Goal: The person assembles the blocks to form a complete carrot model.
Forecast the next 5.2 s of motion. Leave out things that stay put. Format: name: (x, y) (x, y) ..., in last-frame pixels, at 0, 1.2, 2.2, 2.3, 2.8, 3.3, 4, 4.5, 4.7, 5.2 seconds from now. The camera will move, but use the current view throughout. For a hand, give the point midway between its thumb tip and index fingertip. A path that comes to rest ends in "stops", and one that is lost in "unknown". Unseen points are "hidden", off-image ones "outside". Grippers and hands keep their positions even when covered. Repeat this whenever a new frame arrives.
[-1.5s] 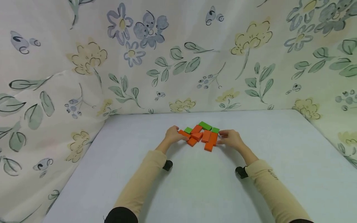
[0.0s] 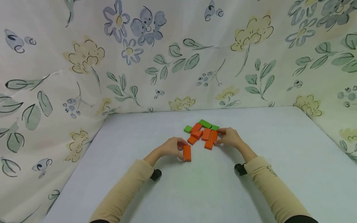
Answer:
orange rectangular block: (187, 153) (189, 155) (189, 160) stops
orange rectangular block: (213, 137) (219, 138) (222, 138) (221, 139) (203, 157) (198, 160) stops
right hand: (216, 137) (221, 138) (226, 136) (225, 137) (206, 153) (201, 158) (200, 161) (202, 151) (209, 139) (211, 134)

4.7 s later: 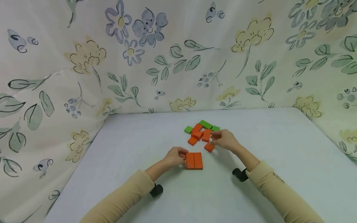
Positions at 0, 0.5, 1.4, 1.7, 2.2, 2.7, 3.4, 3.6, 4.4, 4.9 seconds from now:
orange rectangular block: (206, 135) (206, 135) (207, 135) (208, 135) (213, 136) (209, 155) (207, 159) stops
right hand: (210, 140) (212, 135) (210, 132) (212, 131) (217, 132) (211, 149) (208, 157) (209, 159) stops

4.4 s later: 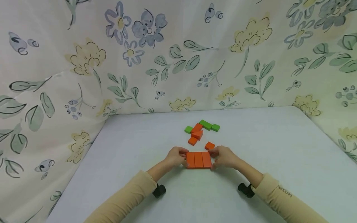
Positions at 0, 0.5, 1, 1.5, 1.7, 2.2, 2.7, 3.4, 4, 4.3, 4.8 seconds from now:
small orange square block: (210, 146) (210, 146) (210, 146) (210, 146) (210, 146) (211, 146) (207, 148) (196, 179) (195, 179) (195, 175) (195, 173)
right hand: (209, 161) (210, 159) (210, 159) (212, 156) (215, 148) (213, 148) (210, 151) (198, 180) (198, 180) (198, 177) (198, 175)

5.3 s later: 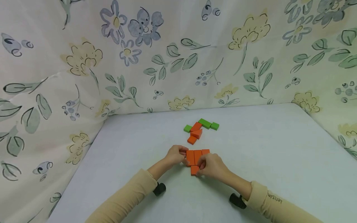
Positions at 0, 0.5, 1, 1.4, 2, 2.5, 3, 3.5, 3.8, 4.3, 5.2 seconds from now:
small orange square block: (192, 140) (192, 140) (192, 140) (190, 140) (197, 144) (207, 165) (206, 175) (206, 175) (204, 174) (204, 171) (203, 170)
right hand: (198, 173) (198, 164) (196, 141) (193, 145) (199, 146) (209, 168) (208, 178) (209, 179) (209, 178) (209, 175) (208, 174)

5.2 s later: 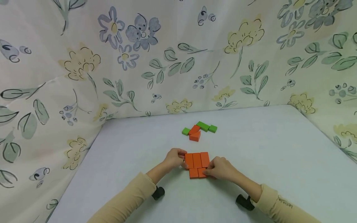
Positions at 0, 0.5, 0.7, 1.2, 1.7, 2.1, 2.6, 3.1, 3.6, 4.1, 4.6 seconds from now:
orange rectangular block: (194, 129) (194, 129) (194, 129) (194, 130) (194, 133) (195, 134) (204, 133) (210, 140) (205, 167) (200, 186) (201, 186)
right hand: (207, 176) (206, 145) (203, 132) (198, 126) (198, 131) (200, 132) (209, 134) (216, 142) (212, 169) (206, 186) (206, 188)

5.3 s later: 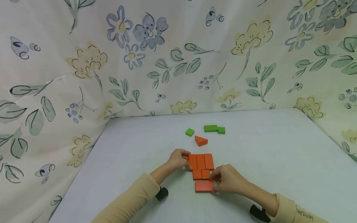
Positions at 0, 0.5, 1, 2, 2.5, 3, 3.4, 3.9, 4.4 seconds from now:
orange triangular block: (201, 141) (201, 141) (201, 141) (201, 141) (201, 141) (207, 144) (207, 160) (205, 188) (205, 195)
right hand: (210, 189) (208, 187) (209, 186) (205, 142) (206, 142) (211, 146) (212, 163) (210, 190) (209, 195)

